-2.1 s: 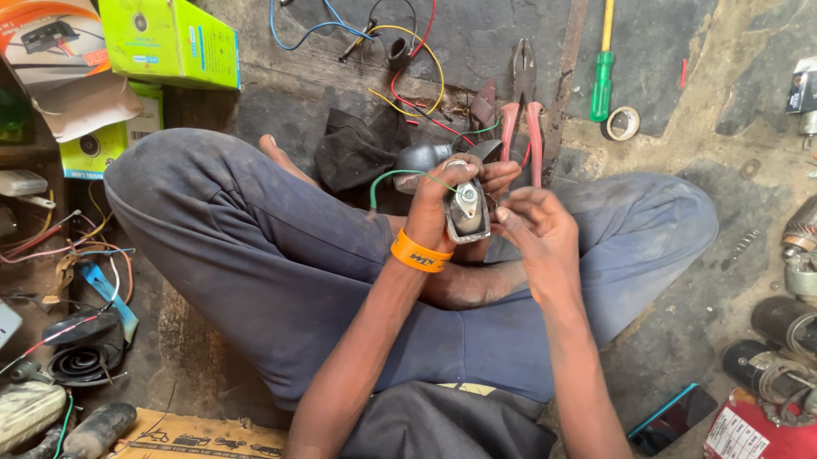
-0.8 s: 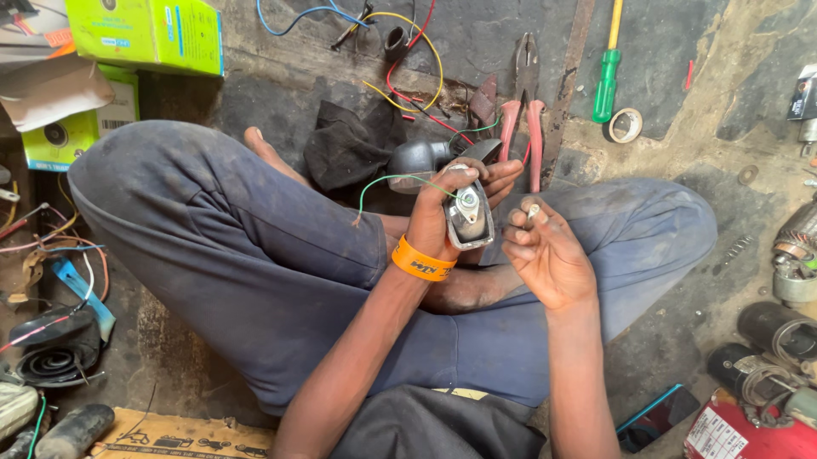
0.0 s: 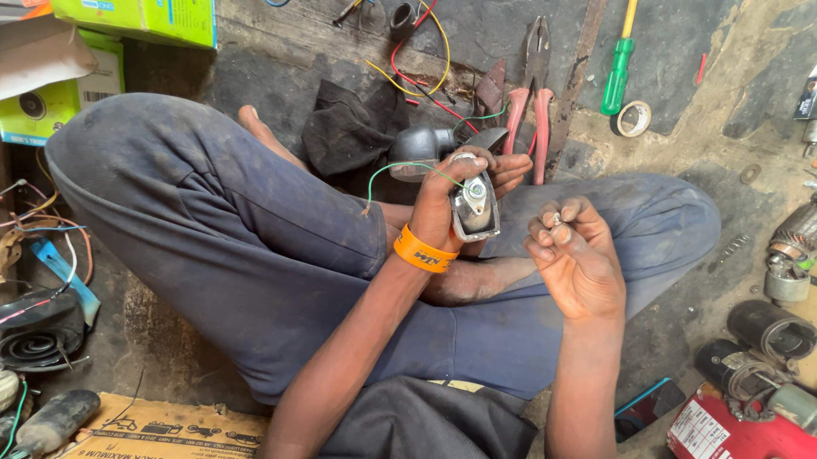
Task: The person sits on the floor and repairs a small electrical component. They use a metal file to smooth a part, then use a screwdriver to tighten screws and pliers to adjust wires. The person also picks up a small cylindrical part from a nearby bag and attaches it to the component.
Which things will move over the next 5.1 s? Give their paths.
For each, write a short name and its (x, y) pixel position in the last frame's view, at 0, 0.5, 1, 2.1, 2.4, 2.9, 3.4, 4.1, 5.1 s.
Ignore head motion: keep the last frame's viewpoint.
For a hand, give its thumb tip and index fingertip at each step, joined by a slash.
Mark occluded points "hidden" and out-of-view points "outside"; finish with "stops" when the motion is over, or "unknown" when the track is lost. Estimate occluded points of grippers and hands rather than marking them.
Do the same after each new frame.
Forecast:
black and chrome lamp housing with green wire: (475, 201) (476, 202) (480, 204) (489, 213) (490, 212) (487, 212) (482, 193) (527, 173) (532, 195)
flat metal saw blade with yellow tip: (585, 46) (585, 46) (585, 46) (585, 46) (585, 46) (585, 46) (585, 46) (584, 52) (559, 251)
small silver screw: (557, 219) (564, 226) (597, 242) (598, 236) (597, 197) hidden hidden hidden hidden
left hand: (477, 162)/(491, 162) (479, 162)/(495, 162) (483, 162)/(498, 163) (496, 172)/(511, 177) (499, 174)/(513, 178) (498, 176)/(512, 174) (485, 156)/(492, 157) (523, 163)/(519, 144) (532, 187)/(561, 169)
right hand: (564, 234)/(570, 221) (573, 236)/(572, 222) (607, 251)/(597, 241) (611, 246)/(604, 238) (610, 185)/(608, 171) (610, 49)/(599, 36) (604, 23)/(606, 1) (575, 86)/(599, 51) (565, 251)/(581, 218)

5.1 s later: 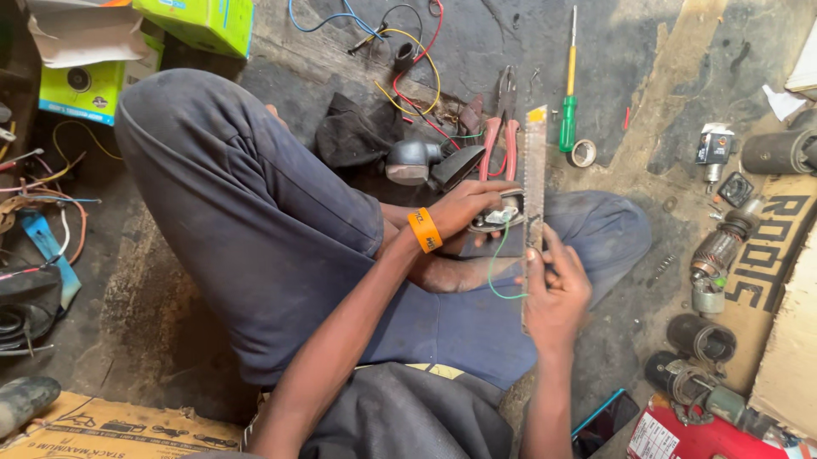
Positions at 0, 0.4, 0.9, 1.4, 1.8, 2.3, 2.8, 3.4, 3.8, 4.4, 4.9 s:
black and chrome lamp housing with green wire: (502, 212) (496, 220) (491, 211) (489, 212) (488, 216) (486, 218) (491, 218) (499, 213) (513, 223) stops
flat metal saw blade with yellow tip: (534, 217) (526, 210) (523, 209) (528, 202) (529, 200) (531, 195) (526, 195) (566, 219) (554, 227) (555, 222) (554, 213)
left hand: (502, 204)/(525, 192) (508, 210)/(522, 195) (494, 210)/(514, 192) (500, 225)/(513, 193) (496, 230)/(512, 194) (496, 236)/(515, 202) (498, 235)/(517, 200) (501, 226)/(497, 197) (512, 237)/(520, 212) (520, 240)/(530, 214) (520, 239)/(530, 211)
right hand: (531, 255)/(543, 227) (520, 242)/(532, 215) (514, 241)/(527, 214) (515, 236)/(526, 211) (515, 239)/(525, 215) (516, 236)/(529, 212) (518, 233)/(531, 207) (546, 250)/(554, 234) (533, 251)/(545, 226) (540, 247)/(557, 219) (541, 243)/(557, 217)

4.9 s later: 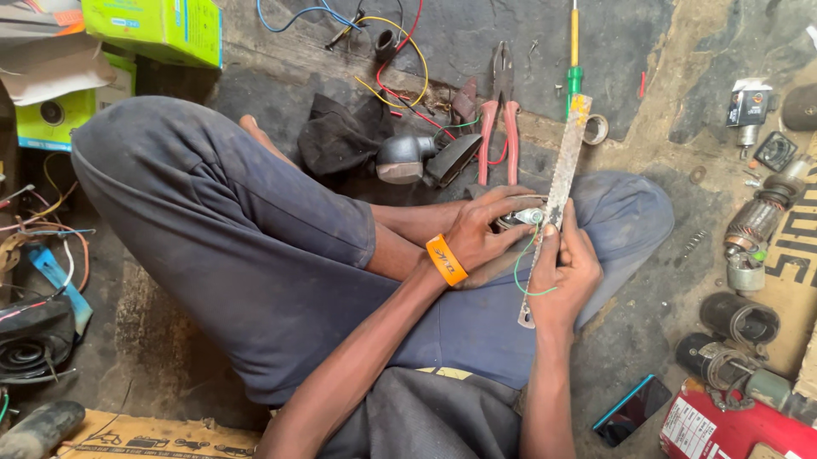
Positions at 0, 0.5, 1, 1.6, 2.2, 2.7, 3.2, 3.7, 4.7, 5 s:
left hand: (527, 231)/(536, 200) (524, 228)/(529, 203) (531, 229)/(530, 203) (526, 224)/(526, 197) (525, 223)/(523, 199) (524, 223)/(525, 192) (527, 220)/(526, 194) (527, 222)/(530, 199) (526, 217)/(524, 191) (524, 218)/(522, 189)

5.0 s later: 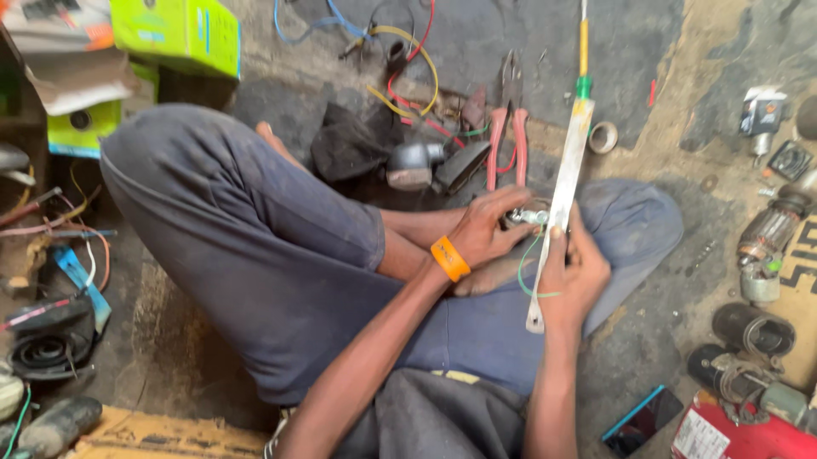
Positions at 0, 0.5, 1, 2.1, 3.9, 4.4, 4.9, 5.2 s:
black and chrome lamp housing with green wire: (526, 217) (526, 216) (525, 215) (532, 209) (524, 199) (506, 178) (491, 178) (490, 175)
flat metal saw blade with yellow tip: (559, 214) (563, 206) (562, 219) (561, 251) (565, 210) (542, 183) (523, 162) (515, 165)
left hand: (532, 227)/(531, 198) (531, 228)/(534, 202) (532, 226)/(533, 200) (534, 218)/(540, 200) (526, 210)/(523, 181) (512, 184)/(509, 161) (502, 184)/(499, 169) (501, 179)/(494, 162)
right hand: (557, 231)/(572, 204) (559, 227)/(576, 200) (557, 231)/(573, 203) (562, 256)/(577, 229) (552, 225)/(563, 200) (549, 185)/(545, 161) (491, 187)/(495, 157) (483, 186)/(494, 155)

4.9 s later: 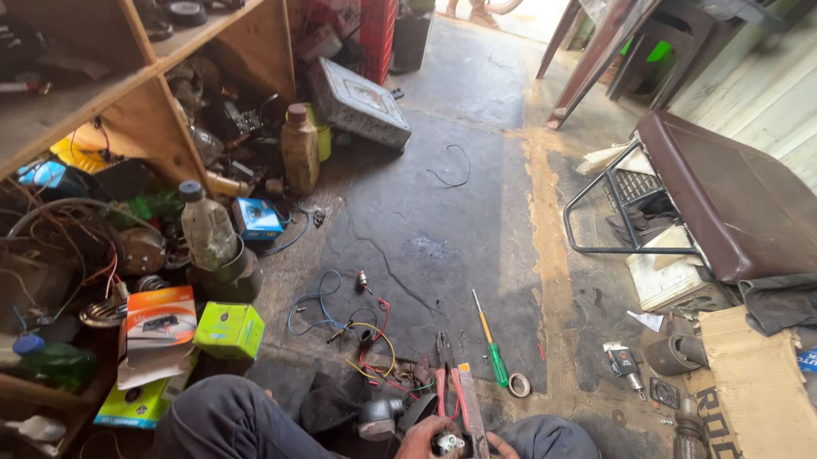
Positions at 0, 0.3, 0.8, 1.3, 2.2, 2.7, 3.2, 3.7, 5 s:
black and chrome lamp housing with green wire: (449, 444) (448, 441) (452, 439) (459, 446) stops
flat metal saw blade with yellow tip: (476, 427) (469, 431) (474, 442) outside (483, 444) (487, 440) (486, 433) (481, 447) (480, 438)
left hand: (460, 448)/(455, 434) (458, 444)/(449, 428) (458, 450)/(454, 424) (464, 454)/(461, 436) outside/(469, 443) outside/(468, 440) outside/(467, 438) (465, 457)/(464, 438) outside/(462, 442)
right hand: (454, 456)/(452, 426) (446, 455)/(450, 423) outside/(479, 421) outside/(494, 447) outside/(494, 436) outside/(495, 442) outside/(497, 432) outside/(489, 432) outside/(487, 433)

